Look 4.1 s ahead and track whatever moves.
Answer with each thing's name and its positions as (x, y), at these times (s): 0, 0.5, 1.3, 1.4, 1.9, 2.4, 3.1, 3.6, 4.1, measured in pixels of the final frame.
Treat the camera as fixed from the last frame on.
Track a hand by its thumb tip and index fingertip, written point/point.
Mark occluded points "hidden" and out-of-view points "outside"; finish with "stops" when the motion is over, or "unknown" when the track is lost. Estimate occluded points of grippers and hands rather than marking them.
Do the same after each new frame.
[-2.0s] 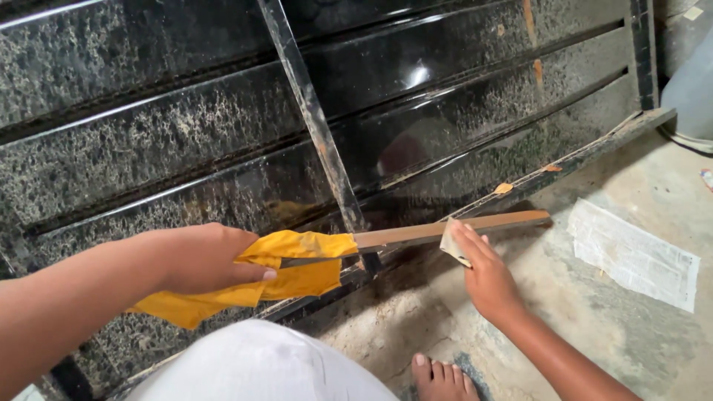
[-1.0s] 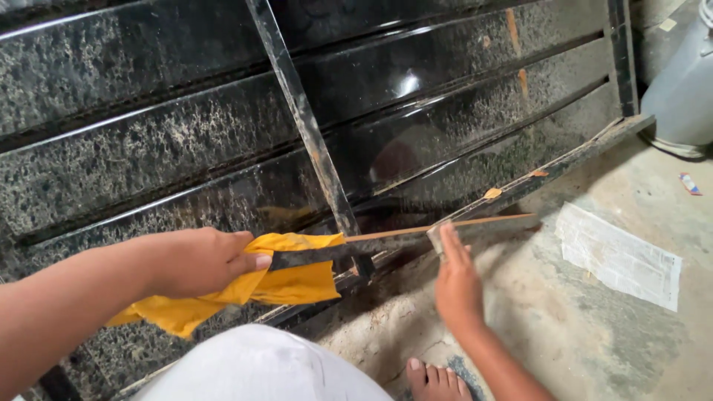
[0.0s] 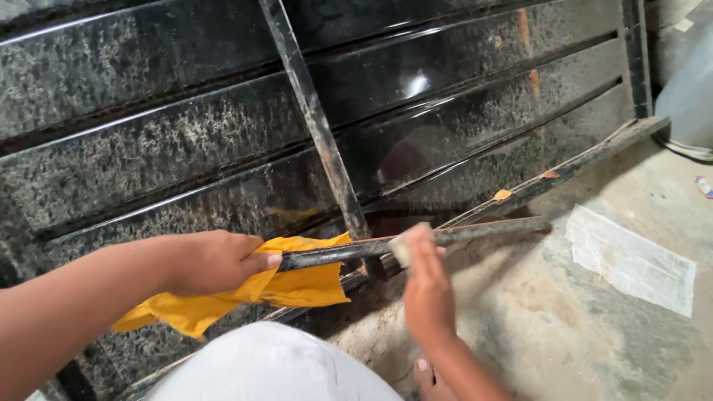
folded piece of sandpaper: (404, 246) (405, 240) (387, 257) (413, 249) (407, 249) (391, 252) (401, 247) (417, 246) (415, 245)

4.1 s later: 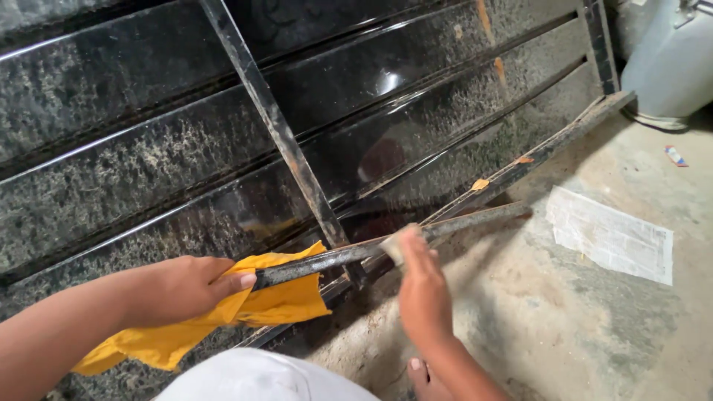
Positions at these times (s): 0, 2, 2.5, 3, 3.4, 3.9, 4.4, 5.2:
long rusty metal bar: (285, 272) (278, 283) (275, 282) (276, 285) (273, 284) (288, 276) stops
yellow cloth: (212, 314) (236, 320) (236, 320) (236, 320) (250, 317) (241, 321) (266, 296) (251, 289)
folded piece of sandpaper: (396, 246) (383, 257) stops
right hand: (404, 273)/(397, 237) (396, 289)/(393, 243) (394, 289)/(391, 243) (396, 290)/(393, 243) (396, 286)/(392, 241) (394, 285)/(391, 240) (396, 284)/(393, 239) (402, 285)/(394, 242)

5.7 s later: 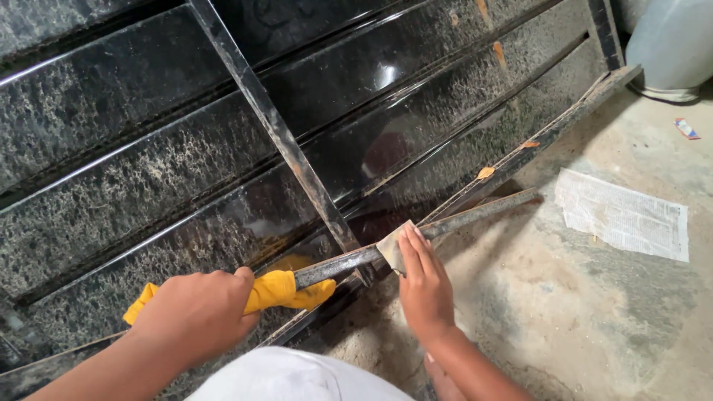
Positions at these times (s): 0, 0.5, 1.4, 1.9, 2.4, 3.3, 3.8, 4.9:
yellow cloth: (254, 293) (253, 293) (255, 290) (253, 291) (253, 291) (253, 293) (253, 298) (238, 302)
folded piece of sandpaper: (393, 247) (400, 247) (410, 245) (382, 257) (400, 247) (393, 250) (410, 240) (382, 258)
right hand: (404, 271)/(404, 231) (420, 270)/(406, 237) (419, 271)/(408, 238) (414, 273)/(393, 245) (418, 275)/(405, 240) (413, 275)/(398, 244) (417, 264)/(402, 234) (416, 273)/(392, 241)

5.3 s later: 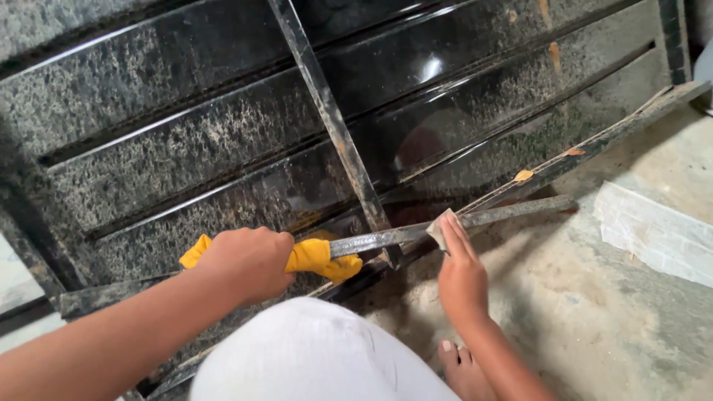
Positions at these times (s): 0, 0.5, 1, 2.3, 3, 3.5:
folded piece of sandpaper: (440, 229) (413, 243) (414, 242) (419, 247) (414, 248) (403, 251)

